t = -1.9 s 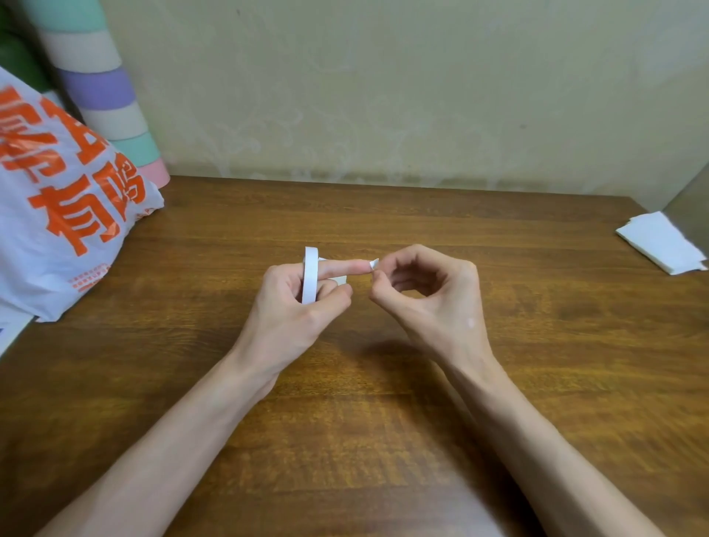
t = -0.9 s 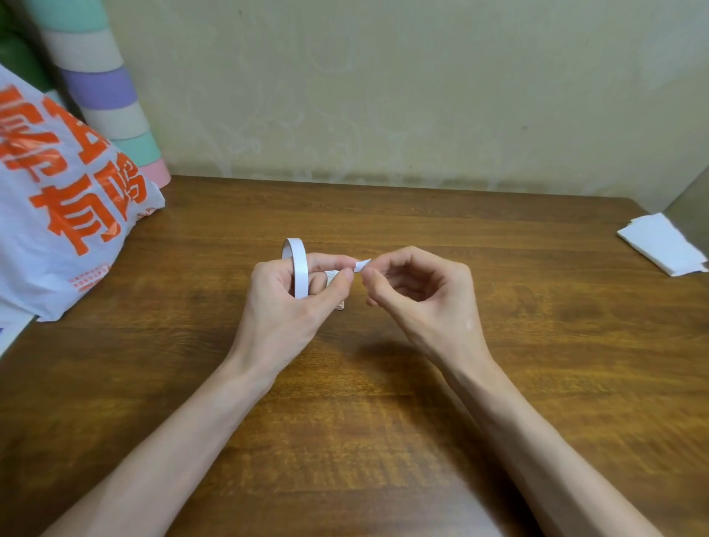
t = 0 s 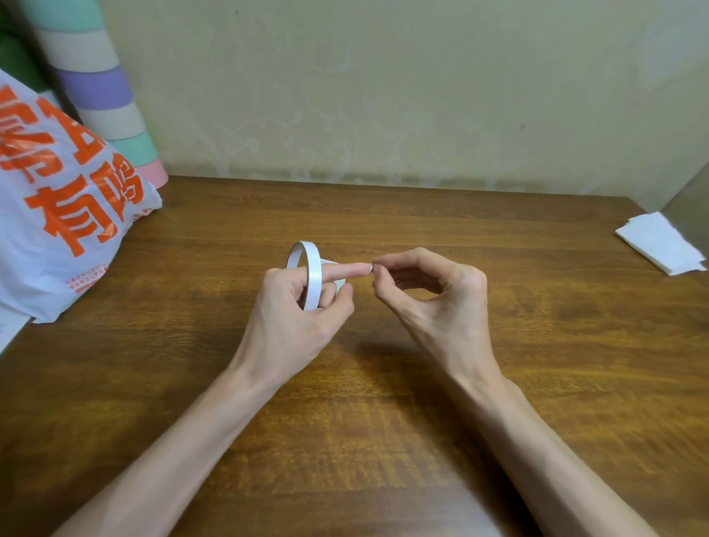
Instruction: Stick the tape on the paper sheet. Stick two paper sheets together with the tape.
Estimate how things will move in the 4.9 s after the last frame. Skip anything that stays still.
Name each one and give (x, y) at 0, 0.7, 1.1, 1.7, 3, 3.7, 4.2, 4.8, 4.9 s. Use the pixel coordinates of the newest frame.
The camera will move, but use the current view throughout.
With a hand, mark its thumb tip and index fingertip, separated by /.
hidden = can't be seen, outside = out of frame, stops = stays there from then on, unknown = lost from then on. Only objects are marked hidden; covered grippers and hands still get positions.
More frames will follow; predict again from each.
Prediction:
white tape roll: (306, 275) (308, 277) (305, 276) (290, 268) (263, 260) (257, 260) stops
small translucent tape piece: (371, 267) (376, 247) (376, 247) (356, 249) (326, 245) (321, 244) stops
small white tape backing strip: (372, 267) hidden hidden (383, 258) (420, 280) (421, 280) (421, 281) hidden hidden
small printed paper sheet: hidden hidden hidden (329, 284) (329, 284) (329, 284) (332, 264) (347, 294) (342, 303)
left hand: (346, 283)/(370, 278) (346, 295)/(326, 334) (344, 289)/(340, 330) (337, 271)/(354, 252) (307, 262)/(324, 246) (302, 260)/(316, 241) stops
right hand: (381, 275)/(378, 269) (387, 262)/(382, 261) (383, 264)/(380, 261) (393, 273)/(394, 275) (410, 280)/(410, 276) (320, 289)/(331, 256) (323, 280)/(334, 270) (356, 292)/(364, 291) (351, 304)/(368, 309)

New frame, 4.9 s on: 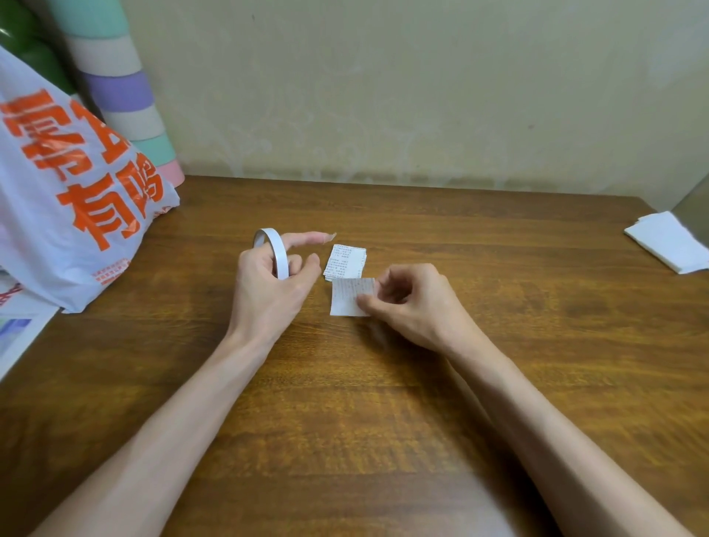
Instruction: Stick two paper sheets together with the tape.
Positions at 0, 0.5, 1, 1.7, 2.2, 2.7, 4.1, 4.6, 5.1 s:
white tape roll: (271, 254) (294, 258) (301, 262) (304, 263) (305, 264) (309, 266) (295, 277) (305, 284) (304, 283)
small translucent tape piece: (332, 236) (354, 256) (360, 263) (365, 259) (364, 259) (370, 262) (366, 304) stops
small printed paper sheet: (354, 297) (366, 313) stops
left hand: (314, 254)/(326, 236) (332, 263)/(349, 258) (338, 268)/(355, 264) (343, 269)/(360, 258) (346, 270)/(361, 260) (346, 273)/(365, 260) (356, 314)/(350, 297) (356, 314)/(364, 308) (358, 313)/(363, 314)
right hand: (362, 298)/(378, 304) (374, 278)/(373, 258) (371, 277)/(366, 268) (375, 273)/(373, 267) (375, 273)/(370, 264) (379, 265)/(378, 270) (378, 292)/(373, 311) (376, 291)/(373, 309) (385, 289)/(385, 308)

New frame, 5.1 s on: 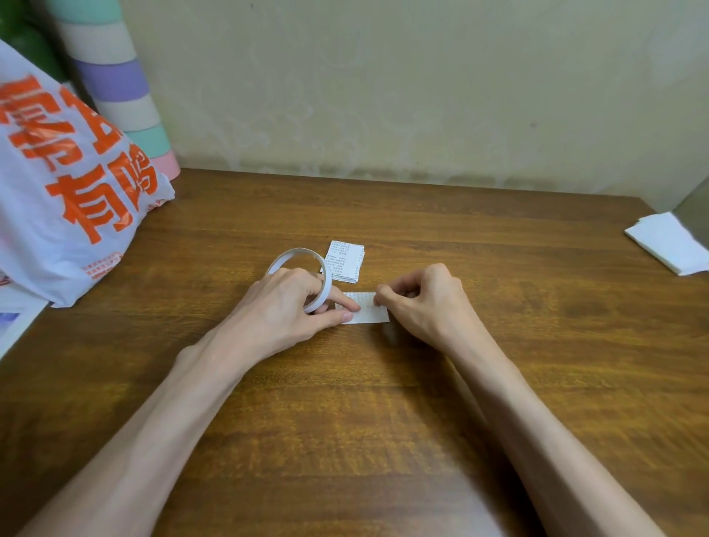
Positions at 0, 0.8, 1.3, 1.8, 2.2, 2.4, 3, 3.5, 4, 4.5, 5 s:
white tape roll: (300, 280) (293, 274) (293, 274) (280, 265) (272, 262) (276, 256) (293, 265) (284, 262) (278, 262) (276, 263) (287, 271)
small printed paper sheet: (345, 260) (345, 260) (345, 260) (345, 260) (343, 258) (343, 253) (359, 285) (370, 291) (363, 309) stops
left hand: (355, 311)/(360, 312) (353, 313)/(346, 304) (353, 310)/(352, 292) (333, 282)/(337, 278) (326, 271)/(324, 266) (338, 257)/(329, 250) (341, 272)/(340, 274) (334, 270)/(337, 256) (331, 278)/(332, 259) (329, 284)/(330, 265) (342, 304)/(342, 287)
right hand: (382, 287)/(382, 306) (362, 296)/(374, 296) (359, 280)/(379, 282) (343, 256)/(351, 240) (337, 260)/(349, 249) (338, 259)/(348, 243) (377, 278)/(380, 283) (387, 274)/(390, 271) (379, 287)/(381, 279) (376, 286)/(377, 282) (375, 291)/(374, 286)

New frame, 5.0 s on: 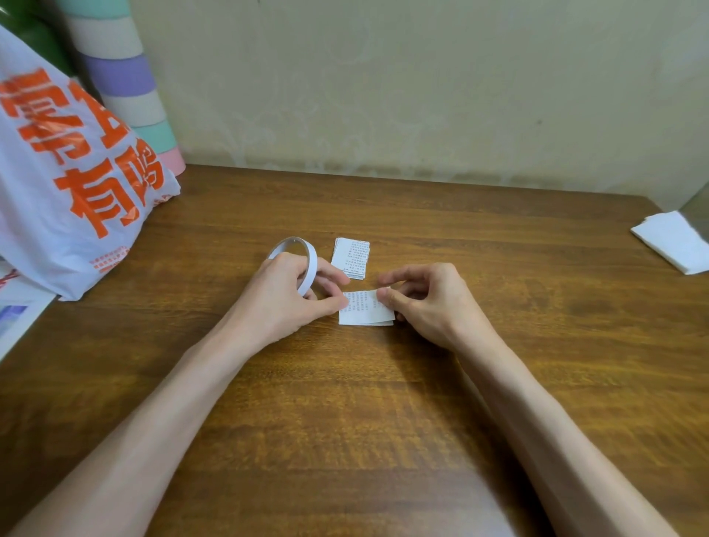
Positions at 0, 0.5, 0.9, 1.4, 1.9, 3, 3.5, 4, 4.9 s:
white tape roll: (292, 266) (299, 271) (303, 272) (301, 272) (296, 271) (309, 265) stops
small printed paper sheet: (374, 323) (374, 323) (374, 319) (373, 314) (373, 309) (374, 274) (375, 275) (367, 270) (374, 267)
small printed paper sheet: (367, 307) (366, 308) (366, 309) (367, 309) (369, 309) (369, 275) (370, 275) (365, 270) (372, 267)
left hand: (348, 299)/(348, 282) (347, 299)/(351, 293) (361, 308)/(359, 292) (360, 311)/(355, 286) (361, 304)/(353, 275) (357, 269)/(357, 270) (359, 266)/(361, 270) (354, 260)/(357, 268) (358, 261)/(352, 282)
right hand: (380, 288)/(379, 283) (381, 290)/(379, 289) (357, 297)/(371, 278) (390, 295)/(384, 277) (380, 296)/(383, 296) (372, 276)/(370, 277) (375, 270)/(371, 278) (371, 274)/(366, 274) (373, 273)/(369, 271)

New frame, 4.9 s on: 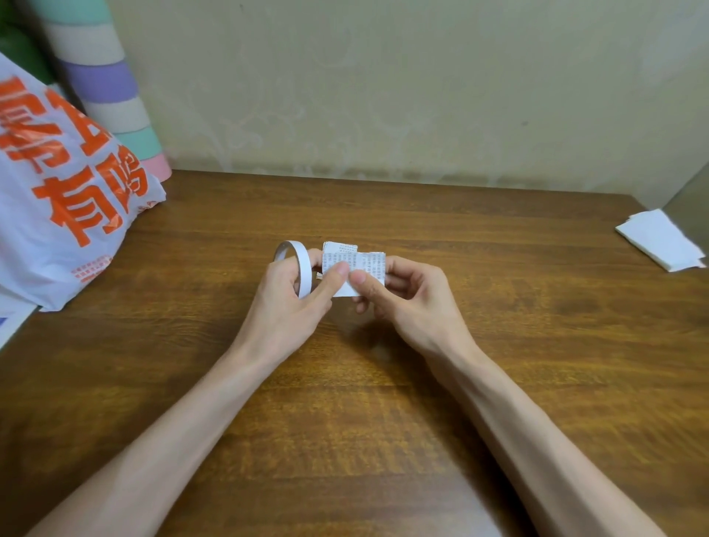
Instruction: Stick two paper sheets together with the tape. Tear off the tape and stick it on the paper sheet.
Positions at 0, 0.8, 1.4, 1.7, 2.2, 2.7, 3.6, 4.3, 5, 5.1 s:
white tape roll: (295, 268) (312, 262) (333, 250) (330, 249) (336, 245) (336, 242) (339, 262) (335, 251) (340, 266) (344, 258)
small printed paper sheet: (353, 273) (403, 239) (406, 246) stops
small printed paper sheet: (353, 272) (403, 238) (406, 247) stops
left hand: (343, 265)/(338, 287) (347, 269)/(368, 300) (348, 265)/(361, 275) (345, 265)/(361, 270) (341, 267)/(346, 286) (341, 275)/(356, 278) (340, 299)/(357, 305) (340, 289)/(353, 292) (333, 285)/(357, 275) (339, 278)/(350, 252)
right hand: (359, 277)/(355, 275) (421, 233)/(425, 230) (373, 247)/(367, 238) (354, 259)/(351, 236) (354, 266)/(361, 228) (355, 267)/(359, 246) (357, 265)/(359, 229) (355, 272)/(359, 253) (373, 261)/(369, 264) (380, 260)/(375, 263)

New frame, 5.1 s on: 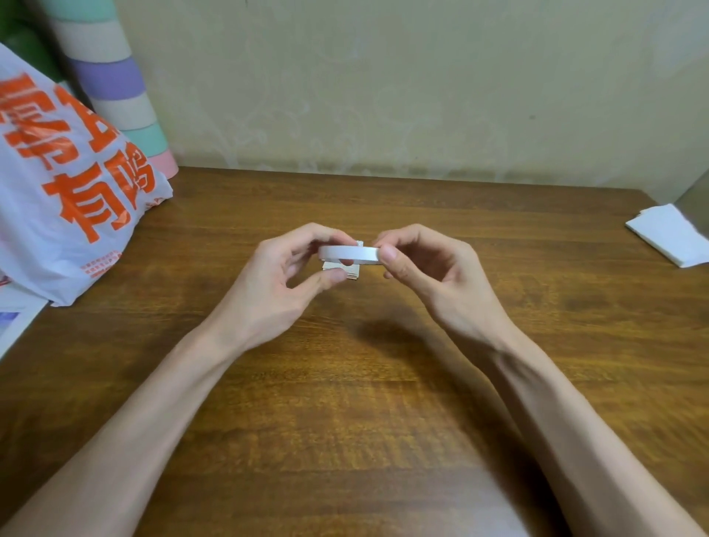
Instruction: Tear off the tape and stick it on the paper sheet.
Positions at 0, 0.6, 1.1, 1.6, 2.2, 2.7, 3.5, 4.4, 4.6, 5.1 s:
white tape roll: (350, 254) (350, 262) (334, 253) (334, 253) (336, 253) (338, 253) (331, 254) (338, 259) (337, 258) (329, 260)
left hand: (345, 273)/(356, 247) (367, 277)/(367, 285) (345, 270)/(353, 284) (343, 266)/(356, 275) (341, 266)/(346, 284) (346, 269)/(353, 283) (339, 264)/(354, 266) (349, 262)/(354, 277) (345, 265)/(350, 279) (344, 267)/(347, 283)
right hand: (386, 255)/(381, 258) (378, 255)/(379, 247) (362, 269)/(365, 244) (360, 268)/(363, 245) (364, 271)/(358, 253) (372, 266)/(369, 246) (366, 275)/(357, 260) (371, 253)/(365, 255) (374, 260)/(370, 222) (359, 272)/(357, 265)

